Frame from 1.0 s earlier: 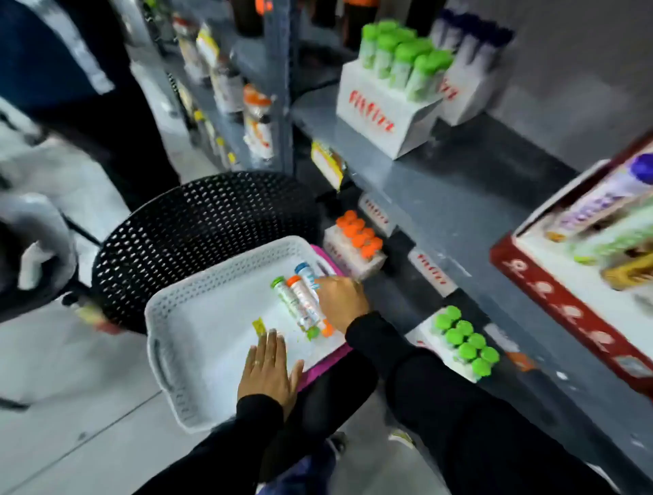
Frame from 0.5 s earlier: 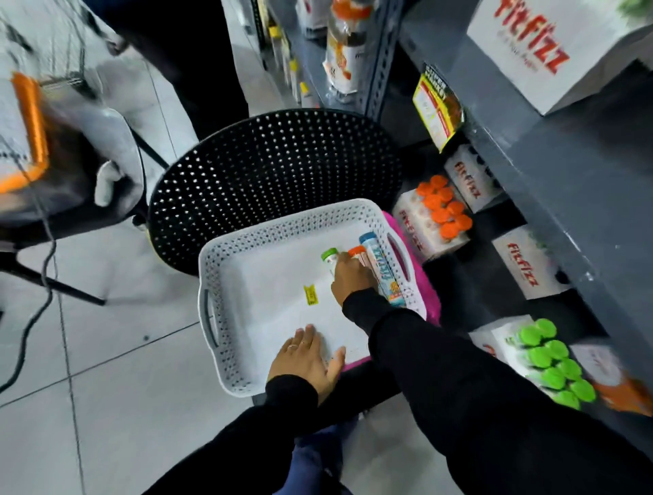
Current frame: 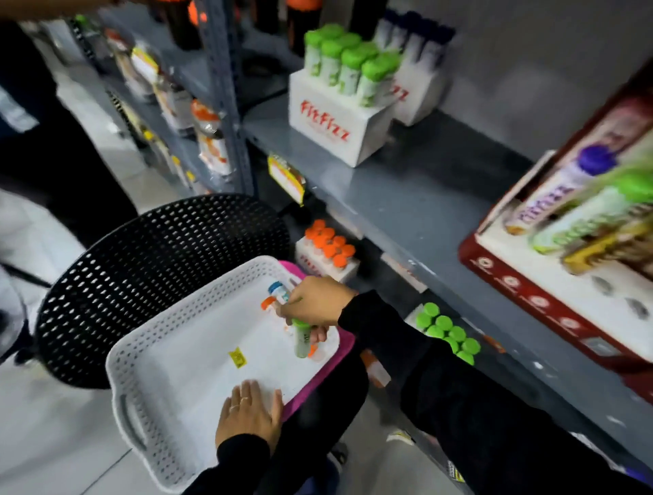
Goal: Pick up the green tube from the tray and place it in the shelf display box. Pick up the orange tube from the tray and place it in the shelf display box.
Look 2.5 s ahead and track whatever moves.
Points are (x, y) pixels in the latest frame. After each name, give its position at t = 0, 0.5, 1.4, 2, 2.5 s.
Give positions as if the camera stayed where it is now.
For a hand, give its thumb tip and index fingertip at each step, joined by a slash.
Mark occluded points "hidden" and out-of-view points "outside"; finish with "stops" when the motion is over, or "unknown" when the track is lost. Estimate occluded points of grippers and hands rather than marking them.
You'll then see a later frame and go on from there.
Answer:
green-capped tube: (302, 338) (588, 387) outside outside outside
left hand: (278, 388)/(252, 371) (455, 343)/(434, 295) (551, 357)/(507, 290) (538, 344)/(510, 291) (524, 340)/(490, 303)
right hand: (283, 308)/(302, 323) (590, 363)/(552, 342) outside outside outside

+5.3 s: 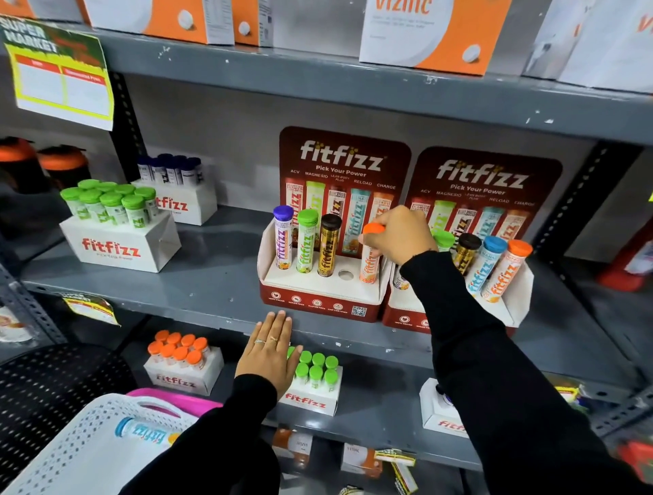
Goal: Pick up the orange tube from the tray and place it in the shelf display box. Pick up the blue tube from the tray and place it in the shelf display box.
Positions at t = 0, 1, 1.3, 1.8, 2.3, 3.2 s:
blue-capped tube: (149, 433) (149, 433) (134, 427) (142, 432) (233, 346) (350, 251)
left hand: (301, 340)/(281, 338) (174, 465)/(157, 485) outside outside (217, 387)/(196, 385) (286, 325)/(268, 329)
right hand: (360, 237)/(372, 243) (171, 371)/(166, 377) (141, 429)/(139, 422) (145, 438)/(144, 432) (229, 342)/(224, 330) (351, 237)/(359, 230)

